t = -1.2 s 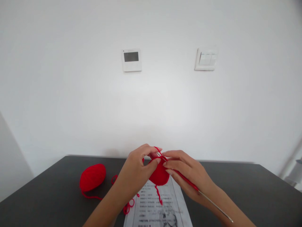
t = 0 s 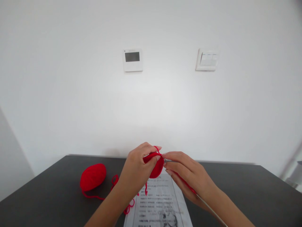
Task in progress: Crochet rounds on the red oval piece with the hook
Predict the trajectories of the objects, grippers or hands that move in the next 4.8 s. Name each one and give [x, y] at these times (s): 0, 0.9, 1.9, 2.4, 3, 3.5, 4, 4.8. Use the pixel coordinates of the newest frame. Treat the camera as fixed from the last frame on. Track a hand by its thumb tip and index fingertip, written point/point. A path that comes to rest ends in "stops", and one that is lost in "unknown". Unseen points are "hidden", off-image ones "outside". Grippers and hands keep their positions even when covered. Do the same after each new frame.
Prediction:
red crocheted oval piece: [157, 167] [153, 175] [158, 170] [154, 181] [151, 185] [142, 179] [141, 178] [145, 180]
metal crochet hook with red grip: [191, 189] [206, 173] [194, 188] [200, 189] [199, 194] [205, 191] [210, 191] [208, 185]
left hand: [157, 155]/[164, 153] [160, 162]/[160, 162] [160, 149]/[158, 154] [161, 156]/[163, 158] [162, 170]/[166, 153] [154, 168]/[161, 153] [151, 171]/[161, 157] [156, 171]/[158, 163]
right hand: [170, 171]/[162, 168] [180, 170]/[175, 170] [174, 170]/[164, 167] [174, 178]/[166, 180] [172, 179]/[163, 178] [175, 179]/[167, 180] [180, 184]/[171, 184] [179, 181]/[172, 181]

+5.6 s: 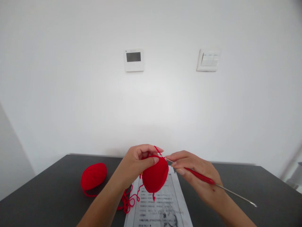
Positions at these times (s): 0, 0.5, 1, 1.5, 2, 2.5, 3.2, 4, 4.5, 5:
red crocheted oval piece: [155, 175] [154, 175] [158, 175] [160, 174] [155, 174] [156, 172] [160, 168] [160, 170] [158, 162] [157, 162]
metal crochet hook with red grip: [204, 178] [207, 180] [201, 183] [190, 187] [189, 197] [192, 197] [187, 190] [190, 186] [192, 185] [196, 183]
left hand: [161, 159]/[162, 152] [159, 159]/[162, 153] [155, 159]/[163, 159] [159, 158]/[163, 150] [160, 153]/[159, 158] [158, 148]/[157, 158] [155, 153]/[162, 151] [159, 156]/[166, 149] [155, 153]/[163, 146] [154, 153]/[162, 150]
right hand: [178, 169]/[171, 170] [179, 170]/[173, 174] [176, 169]/[169, 173] [169, 170]/[162, 167] [168, 175]/[161, 169] [171, 173]/[163, 169] [170, 170]/[162, 168] [171, 168]/[163, 165] [173, 170]/[163, 165] [175, 170]/[166, 168]

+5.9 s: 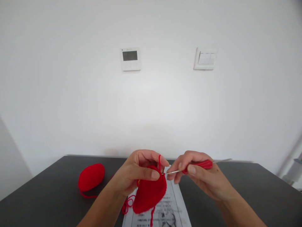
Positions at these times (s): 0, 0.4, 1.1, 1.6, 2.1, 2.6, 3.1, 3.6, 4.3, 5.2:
red crocheted oval piece: [150, 190] [148, 201] [152, 186] [153, 182] [154, 168] [162, 164] [158, 168] [155, 176] [155, 177] [140, 179]
metal crochet hook with red grip: [200, 166] [195, 168] [209, 182] [199, 202] [195, 195] [191, 194] [187, 201] [199, 186] [198, 185] [203, 188]
left hand: [160, 177]/[164, 165] [159, 189]/[163, 178] [161, 173]/[160, 168] [162, 168]/[161, 162] [159, 149]/[163, 152] [160, 148]/[166, 145] [158, 149]/[162, 153] [160, 158]/[162, 158] [165, 167]/[164, 160] [153, 174]/[155, 168]
right hand: [187, 167]/[183, 171] [186, 168]/[184, 177] [186, 179]/[179, 180] [169, 183]/[162, 178] [173, 174]/[161, 170] [171, 168]/[163, 161] [166, 176]/[160, 165] [172, 176]/[164, 174] [173, 175]/[164, 173] [174, 185]/[166, 184]

